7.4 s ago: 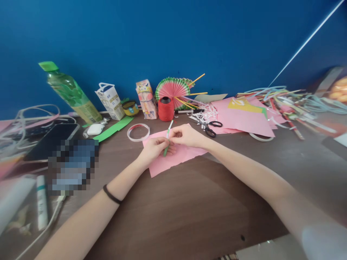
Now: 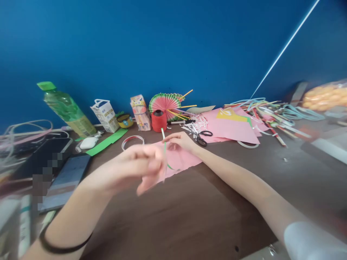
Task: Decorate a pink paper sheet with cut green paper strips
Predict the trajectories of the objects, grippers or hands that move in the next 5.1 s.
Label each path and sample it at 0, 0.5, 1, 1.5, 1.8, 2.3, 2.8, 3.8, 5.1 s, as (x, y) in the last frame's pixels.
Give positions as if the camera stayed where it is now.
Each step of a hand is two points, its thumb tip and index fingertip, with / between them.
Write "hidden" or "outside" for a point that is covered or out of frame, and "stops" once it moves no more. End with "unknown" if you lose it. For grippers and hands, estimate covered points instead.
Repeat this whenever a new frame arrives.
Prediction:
thin green paper strip: (165, 157) (157, 159) (156, 154) (158, 150) (165, 154) (156, 157) (157, 160) (160, 164) (160, 164)
left hand: (159, 149)/(154, 161) (161, 142)/(161, 146) (165, 144)/(167, 143) (161, 141)/(165, 143) (162, 143)/(164, 145) (160, 146)/(162, 153) (162, 143)/(165, 153) (162, 147)/(166, 156) (162, 149)/(166, 157)
right hand: (171, 142)/(163, 143) (163, 143)/(153, 139) (161, 139)/(155, 138) (163, 138)/(156, 133) (162, 139)/(156, 138) (162, 139)/(157, 141) (162, 142)/(162, 146) (163, 143)/(161, 147) (166, 144)/(162, 148)

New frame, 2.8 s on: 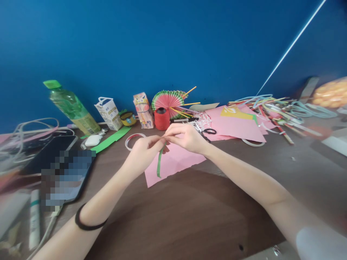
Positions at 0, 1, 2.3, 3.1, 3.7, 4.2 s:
thin green paper strip: (160, 157) (163, 161) (163, 161) (161, 158) (158, 156) (166, 149)
right hand: (165, 139)/(165, 143) (166, 140)/(164, 144) (169, 141)/(165, 145) (201, 113)/(200, 119) (170, 126)/(167, 135) (173, 128)/(171, 126)

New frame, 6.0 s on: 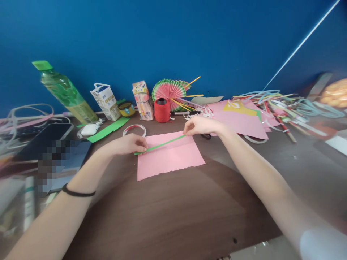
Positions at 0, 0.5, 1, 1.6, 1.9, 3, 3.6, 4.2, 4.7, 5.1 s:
thin green paper strip: (163, 144) (166, 140) (165, 150) (167, 148) (169, 154) (172, 157) stops
pink paper sheet: (169, 154) (169, 154) (170, 151) (170, 143) stops
left hand: (147, 151)/(145, 152) (150, 143)/(148, 144) (147, 153)/(148, 150) (149, 154)/(147, 155) (151, 158)/(148, 159) (149, 162)/(146, 163) stops
right hand: (188, 136)/(186, 136) (189, 137)/(190, 137) (190, 146)/(190, 145) (190, 143)/(190, 140) (192, 153)/(197, 150) (195, 155)/(200, 151) stops

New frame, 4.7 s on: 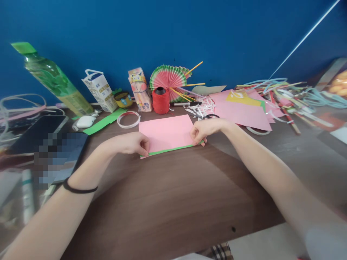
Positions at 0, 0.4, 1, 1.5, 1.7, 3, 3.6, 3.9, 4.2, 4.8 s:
left hand: (146, 156)/(143, 156) (147, 156)/(143, 156) (147, 157)/(143, 156) (147, 156)/(143, 155) (147, 156)/(143, 155) (148, 156)/(142, 154) (147, 156)/(143, 156) (147, 156)/(143, 156) (145, 158)/(141, 156) (152, 144)/(147, 146)
right hand: (194, 148)/(199, 144) (194, 148)/(199, 144) (194, 148)/(199, 144) (193, 148)/(199, 144) (193, 147)/(200, 144) (199, 147)/(204, 142) (197, 139)/(204, 136) (194, 145)/(202, 140) stops

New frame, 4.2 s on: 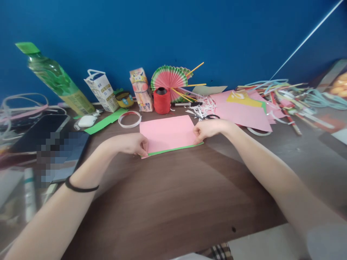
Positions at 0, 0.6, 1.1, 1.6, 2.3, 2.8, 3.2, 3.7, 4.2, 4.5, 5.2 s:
pale green paper piece: (210, 90) (210, 90) (210, 90) (210, 90) (210, 90) (210, 90) (210, 90) (208, 89) (221, 76) (172, 119) (157, 134)
left hand: (146, 157)/(142, 156) (153, 144)/(148, 145) (163, 148)/(157, 150) (157, 152)/(152, 150) (164, 141)/(168, 130) (169, 143)/(168, 130) (171, 144)/(169, 130) (170, 145)/(169, 130) (166, 139)/(168, 131) (156, 119)/(165, 123) (157, 134)/(150, 122)
right hand: (195, 146)/(202, 140) (195, 146)/(202, 140) (171, 147)/(182, 145) (190, 147)/(196, 142) (176, 130)/(173, 124) (171, 134)/(166, 125) (170, 134)/(166, 125) (208, 97)/(203, 97) (229, 81)/(222, 69) (189, 122)/(173, 120) (206, 123)/(203, 116)

